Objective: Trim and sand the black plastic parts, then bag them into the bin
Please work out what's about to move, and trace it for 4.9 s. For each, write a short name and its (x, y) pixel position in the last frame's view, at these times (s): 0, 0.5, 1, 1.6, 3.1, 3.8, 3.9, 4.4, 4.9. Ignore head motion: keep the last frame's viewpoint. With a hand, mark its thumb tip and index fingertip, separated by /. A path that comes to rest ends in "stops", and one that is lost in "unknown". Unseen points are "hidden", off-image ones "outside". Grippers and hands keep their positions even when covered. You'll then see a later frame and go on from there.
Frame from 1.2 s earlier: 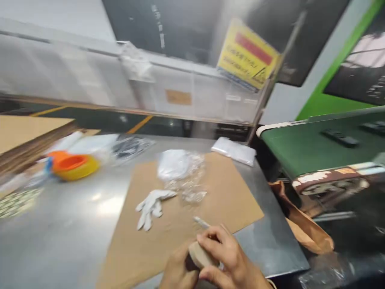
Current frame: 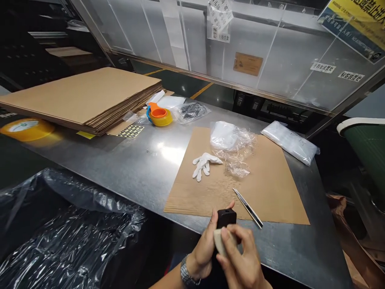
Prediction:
black plastic shell: (226, 222) (216, 225) (214, 228) (211, 232) (215, 254) (207, 253) (206, 238) (199, 225) (190, 221)
beige sanding block: (221, 242) (214, 255) (218, 261) (219, 261) (264, 198) stops
cream utility knife: (248, 208) (248, 208) (248, 208) (248, 208) (248, 208) (248, 208) (248, 208) (240, 197) (221, 238)
right hand: (229, 251)/(228, 229) (222, 265)/(215, 240) (227, 265)/(221, 242) (225, 274)/(222, 249) (230, 238)/(228, 222) (245, 211)/(243, 214) (248, 200)/(247, 198) (243, 202)/(245, 203) (232, 251)/(223, 234)

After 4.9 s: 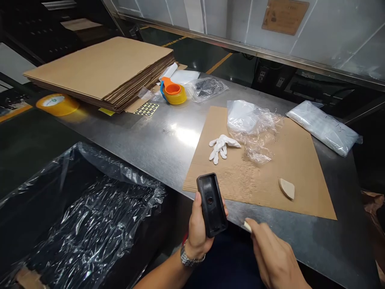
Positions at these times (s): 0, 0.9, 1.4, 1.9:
cream utility knife: (248, 227) (239, 241) stops
left hand: (201, 190)/(221, 196) (194, 199)/(219, 203) unknown
right hand: (257, 239)/(247, 221) (245, 252)/(240, 233) (246, 252)/(242, 234) (246, 249)/(241, 231)

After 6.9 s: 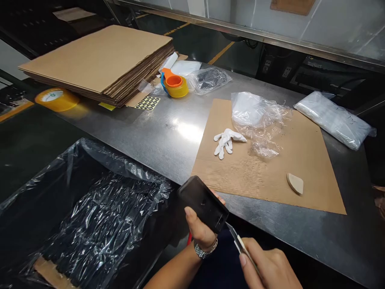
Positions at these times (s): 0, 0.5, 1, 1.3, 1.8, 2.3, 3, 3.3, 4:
black plastic shell: (203, 205) (200, 207) (207, 201) (210, 198) (233, 217) (244, 233) (250, 247) (249, 244) (249, 239)
cream utility knife: (242, 246) (230, 249) (239, 231) (244, 221) (279, 195) stops
left hand: (187, 207)/(203, 185) (182, 214)/(198, 186) (188, 204)/(205, 188) (196, 190)/(215, 191) (225, 197)/(240, 211) (235, 209)/(248, 218) (233, 214)/(250, 244) (233, 216)/(241, 230) (230, 217)/(240, 230)
right hand: (239, 254)/(238, 265) (245, 254)/(234, 242) unknown

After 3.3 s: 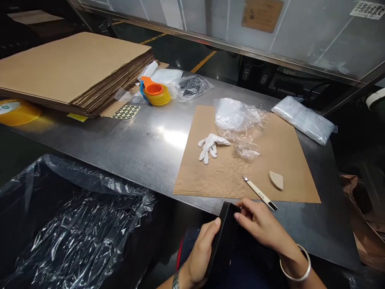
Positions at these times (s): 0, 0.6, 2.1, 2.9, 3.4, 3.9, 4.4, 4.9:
black plastic shell: (224, 241) (222, 237) (215, 222) (219, 202) (231, 175) stops
small clear plastic bag: hidden hidden hidden hidden (245, 125) (244, 122) (241, 134) (224, 160)
left hand: (217, 219)/(226, 232) (214, 220)/(225, 232) (206, 207)/(225, 216) (213, 190)/(227, 199) (229, 173)/(222, 162) unknown
right hand: (236, 215)/(233, 211) (227, 221)/(228, 202) (223, 244)/(222, 198) (239, 182)/(233, 180) (238, 118)/(240, 115) (237, 113)/(239, 110) (244, 126)/(244, 129) (241, 160)/(239, 159)

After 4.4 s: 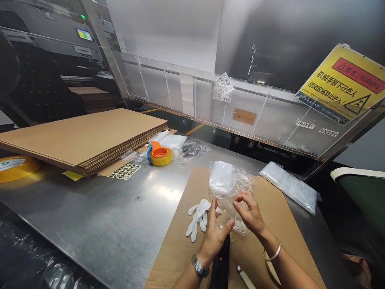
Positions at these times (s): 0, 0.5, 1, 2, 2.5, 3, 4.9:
black plastic shell: (221, 263) (221, 263) (221, 263) (221, 263) (225, 271) outside hidden
small clear plastic bag: (232, 209) (214, 247) (210, 259) (216, 255) (201, 258) (207, 255) hidden
left hand: (230, 219)/(223, 204) (210, 234)/(207, 240) (201, 251)/(199, 253) (204, 269)/(208, 259) (189, 264)/(196, 255) (196, 271)/(201, 257) unknown
right hand: (234, 201)/(235, 203) (231, 249)/(229, 244) (229, 258)/(234, 262) (216, 277)/(214, 283) (228, 286)/outside outside unknown

